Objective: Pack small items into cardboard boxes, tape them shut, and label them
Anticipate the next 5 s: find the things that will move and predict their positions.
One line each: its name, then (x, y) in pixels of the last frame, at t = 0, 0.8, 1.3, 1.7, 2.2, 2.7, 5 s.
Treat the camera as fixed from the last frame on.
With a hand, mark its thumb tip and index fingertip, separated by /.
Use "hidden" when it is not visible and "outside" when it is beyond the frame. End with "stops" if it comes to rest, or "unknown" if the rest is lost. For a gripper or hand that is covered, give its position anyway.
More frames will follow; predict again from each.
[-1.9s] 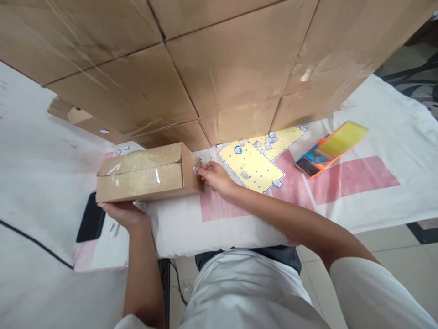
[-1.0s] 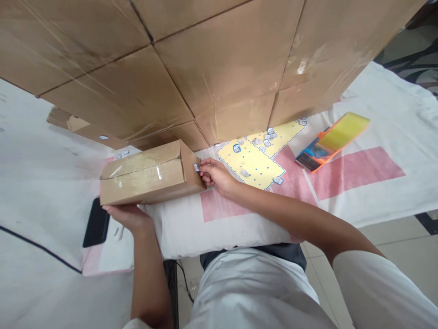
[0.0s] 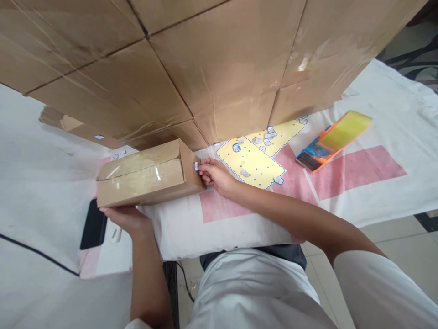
sealed cardboard box: (149, 175) (148, 176) (145, 177) (144, 177) (144, 177) (144, 178) outside
small white label sticker: (196, 166) (196, 169) (192, 170) (190, 169) (192, 174) (192, 175) hidden
left hand: (101, 207)/(104, 184) (101, 208)/(104, 183) (101, 209)/(106, 185) (100, 210)/(108, 185) (112, 207)/(121, 182) unknown
right hand: (199, 169)/(203, 166) (197, 170)/(197, 170) (198, 192)/(186, 175) (198, 195)/(186, 173) (199, 193)/(190, 168) (199, 197)/(190, 170) (365, 93)/outside

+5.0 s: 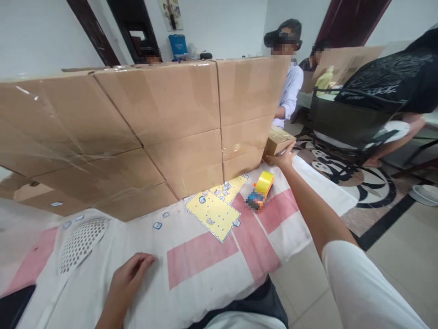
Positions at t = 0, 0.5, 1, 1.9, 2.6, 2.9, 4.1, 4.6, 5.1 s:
cardboard box with notched flaps: (45, 196) (45, 196) (51, 185) outside (17, 309) (150, 291) (175, 267) (168, 275) (139, 322)
yellow snack box: hidden hidden hidden hidden outside outside (43, 187) outside hidden
left hand: (153, 258)/(152, 262) (63, 235)/(76, 232) (76, 192)/(61, 190) outside outside outside/(113, 306) (63, 192)/(42, 188) outside outside

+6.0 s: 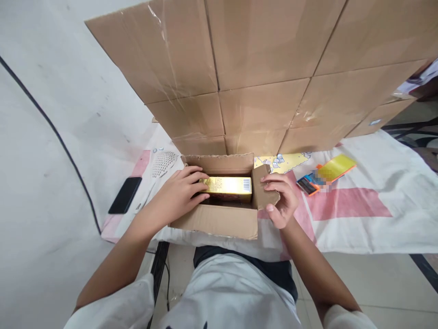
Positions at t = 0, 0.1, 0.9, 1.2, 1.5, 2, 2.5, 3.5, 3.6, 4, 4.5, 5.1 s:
cardboard box with notched flaps: (220, 201) (221, 201) (216, 204) (217, 202) (219, 201) (218, 200) (217, 200) (219, 186) (218, 186) (220, 186) (224, 188) (218, 192)
yellow snack box: (227, 186) (218, 186) stops
left hand: (209, 194)/(209, 193) (208, 194)/(210, 192) (179, 217)/(191, 199) (190, 232)/(206, 199) (187, 219)/(206, 203) (185, 209)/(208, 200) (185, 208)/(194, 182) (227, 206)/(228, 195) (226, 204)/(228, 195) (227, 204)/(229, 194) (218, 183)/(218, 188) (209, 190)/(212, 195)
right hand: (265, 204)/(263, 190) (264, 205)/(266, 185) (248, 191)/(253, 161) (248, 191)/(256, 160) (249, 192)/(257, 161) (250, 191)/(258, 161) (248, 191)/(256, 161) (254, 187)/(252, 177) (295, 184)/(296, 173) (277, 189)/(277, 177) (243, 190)/(235, 183) (233, 183)/(225, 183)

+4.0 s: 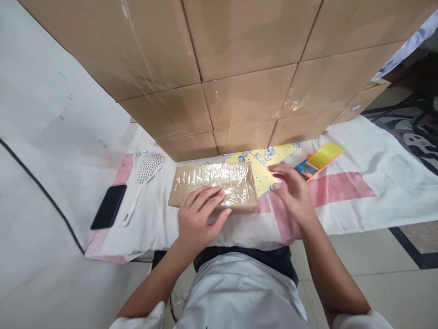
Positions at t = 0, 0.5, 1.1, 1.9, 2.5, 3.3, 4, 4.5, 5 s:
left hand: (223, 204)/(224, 194) (211, 183)/(212, 188) (202, 192)/(207, 197) (202, 197)/(208, 202) (205, 190)/(207, 187) (202, 200)/(207, 203) (203, 200)/(205, 202) (212, 198)/(209, 196) (207, 201)/(209, 207)
right hand: (273, 183)/(272, 170) (239, 188)/(230, 181) (227, 182)/(219, 182) (218, 186)/(232, 193) (218, 182)/(229, 190) (210, 191)/(230, 191) (214, 194)/(225, 192) (214, 195)/(225, 194) (215, 192)/(226, 193)

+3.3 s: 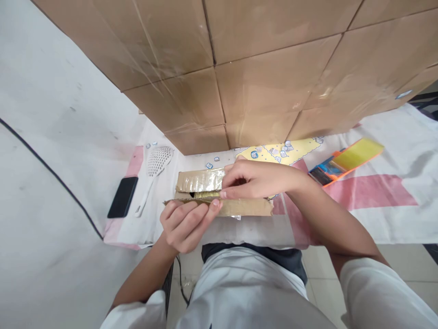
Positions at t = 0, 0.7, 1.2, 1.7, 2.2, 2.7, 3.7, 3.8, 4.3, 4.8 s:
cardboard box with notched flaps: (220, 194) (220, 196) (227, 197) (222, 197) (223, 196) (226, 195) (227, 200) stops
strip of used clear tape: hidden hidden hidden hidden hidden hidden (233, 209) (232, 207) (242, 212) (238, 212)
left hand: (213, 202)/(218, 207) (213, 203)/(215, 205) (224, 201)/(220, 200) (217, 204)/(220, 212) (228, 208)/(213, 194) (230, 207)/(225, 193) (231, 211)/(218, 229) (231, 208)/(219, 223) (242, 209)/(223, 223) (239, 217)/(220, 233)
right hand: (222, 195)/(244, 196) (226, 198)/(238, 197) (226, 199)/(239, 199) (227, 195)/(239, 198) (224, 196)/(243, 196) (227, 191)/(248, 193) (227, 200)/(247, 199) (227, 201)/(246, 200) (233, 207)/(244, 209) (227, 208)/(242, 206)

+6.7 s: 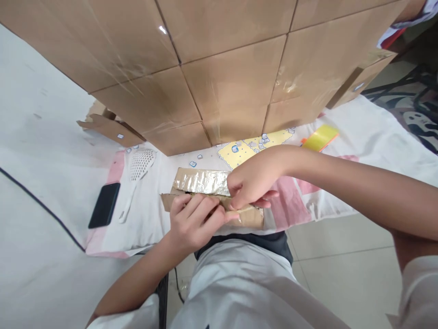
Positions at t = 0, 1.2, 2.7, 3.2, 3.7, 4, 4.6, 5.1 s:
strip of used clear tape: (231, 211) (226, 216) hidden (202, 232) (193, 239) (188, 244) (152, 234) (158, 229)
left hand: (236, 210)/(219, 217) (241, 218)/(224, 228) unknown
right hand: (234, 209)/(258, 205) (244, 220)/(263, 216) (239, 206)/(256, 194) (241, 209)/(256, 198) (210, 226)/(213, 227) (205, 223)/(212, 224) (211, 218)/(218, 218) (197, 200)/(205, 208)

